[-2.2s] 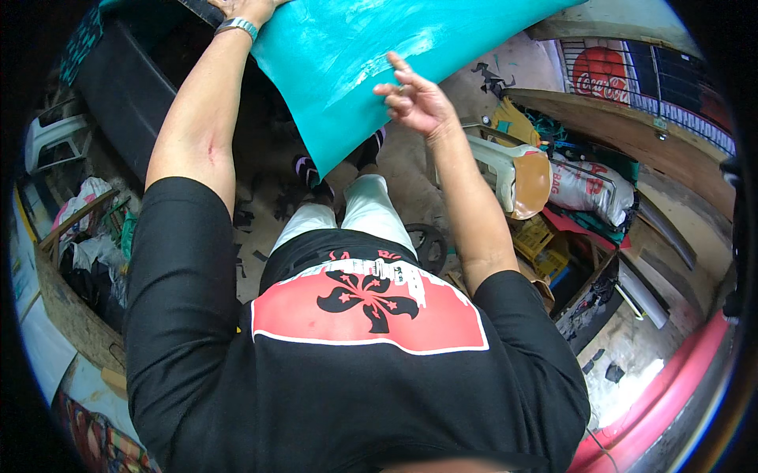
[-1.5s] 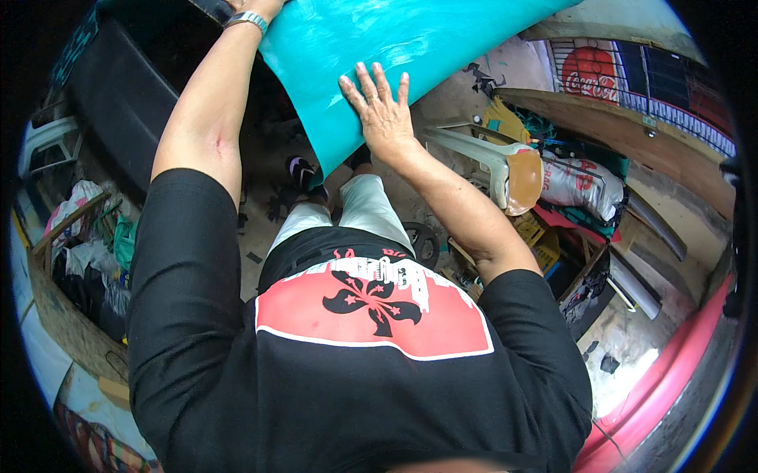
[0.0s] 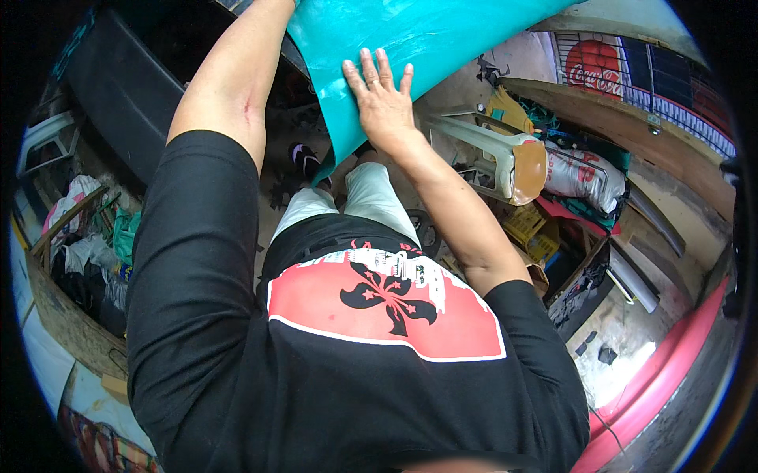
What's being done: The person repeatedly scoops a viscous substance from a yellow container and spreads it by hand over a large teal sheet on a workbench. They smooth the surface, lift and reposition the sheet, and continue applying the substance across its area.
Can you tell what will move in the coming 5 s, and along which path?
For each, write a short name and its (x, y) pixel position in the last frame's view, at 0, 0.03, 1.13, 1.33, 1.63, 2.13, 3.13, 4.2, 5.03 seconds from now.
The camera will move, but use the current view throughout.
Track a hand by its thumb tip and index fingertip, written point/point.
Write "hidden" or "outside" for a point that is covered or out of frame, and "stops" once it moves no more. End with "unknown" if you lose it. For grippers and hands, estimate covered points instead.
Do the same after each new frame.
right hand: (360, 99)/(344, 63) (356, 99)/(339, 65) (334, 99)/(327, 67) (347, 102)/(332, 63) (345, 87)/(310, 59) (356, 79)/(321, 50) (376, 99)/(349, 72) outside unknown

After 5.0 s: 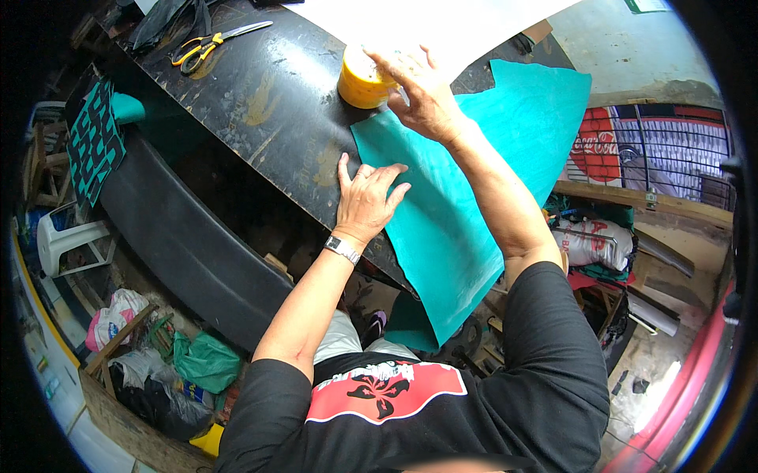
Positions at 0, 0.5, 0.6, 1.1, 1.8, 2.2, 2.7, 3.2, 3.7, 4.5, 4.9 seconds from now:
large teal sheet: (456, 177) (456, 177) (456, 177) (456, 177) (456, 177) (456, 177) (456, 177) (456, 177) (439, 193) (446, 188) (404, 202)
yellow plastic container: (365, 83) (365, 83) (365, 83) (363, 105) (368, 90) (364, 88) (338, 5) outside stops
yellow container lid: (368, 61) (366, 62) (368, 63) (362, 79) (375, 73) (373, 78) outside outside stops
left hand: (407, 187)/(403, 169) (406, 185)/(402, 168) (407, 185)/(402, 167) (405, 183)/(401, 167) (406, 184)/(401, 169) (408, 187)/(403, 171) (408, 189)/(403, 173) (399, 193)/(397, 168) (376, 170)/(382, 147) (405, 310)/(401, 316) (287, 231)/(288, 239)
right hand: (388, 83)/(366, 48) (361, 60)/(362, 11) (355, 57)/(360, 9) (332, 83)/(328, 52) (345, 71)/(377, 3) (355, 101)/(375, 17) outside (449, 196)/(465, 151) (469, 313)/(497, 287) (454, 299)/(487, 270) (471, 270)/(510, 252)

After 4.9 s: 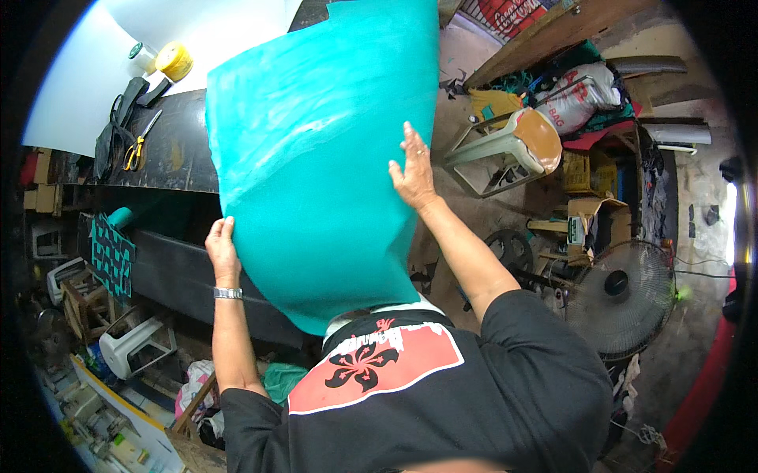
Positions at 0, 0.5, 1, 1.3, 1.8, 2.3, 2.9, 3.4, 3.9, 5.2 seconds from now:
large teal sheet: (326, 154) (305, 150) (306, 150) (312, 133) (318, 134) (303, 122) (285, 133) (294, 183) (284, 187) (294, 177)
left hand: (229, 219)/(235, 224) (194, 216)/(196, 221) (262, 235)/(267, 246) (277, 201)/(303, 191) (230, 200)/(251, 181) (181, 219)/(190, 213) (184, 155)/(185, 140) (181, 134)/(184, 115) (173, 157)/(175, 144) (174, 231)/(193, 229)
right hand: (390, 163)/(406, 124) (324, 211)/(319, 169) (339, 201)/(346, 158) (338, 202)/(347, 157) unknown

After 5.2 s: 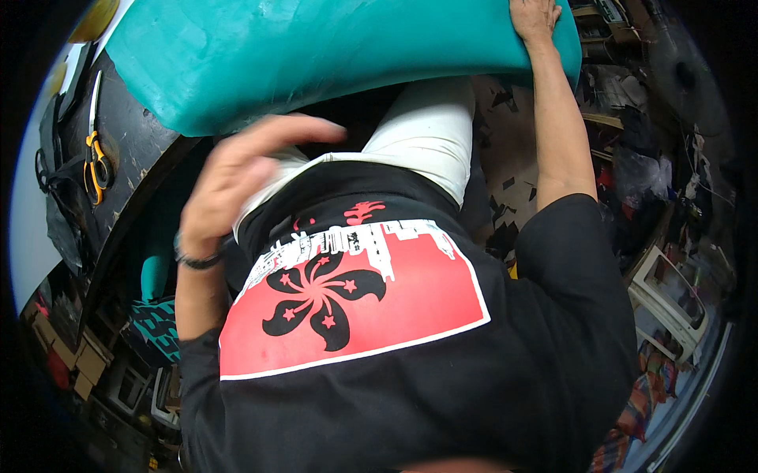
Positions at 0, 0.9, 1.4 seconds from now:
left hand: (280, 158)/(315, 127) (345, 141)/(351, 130) (401, 154)/(408, 137)

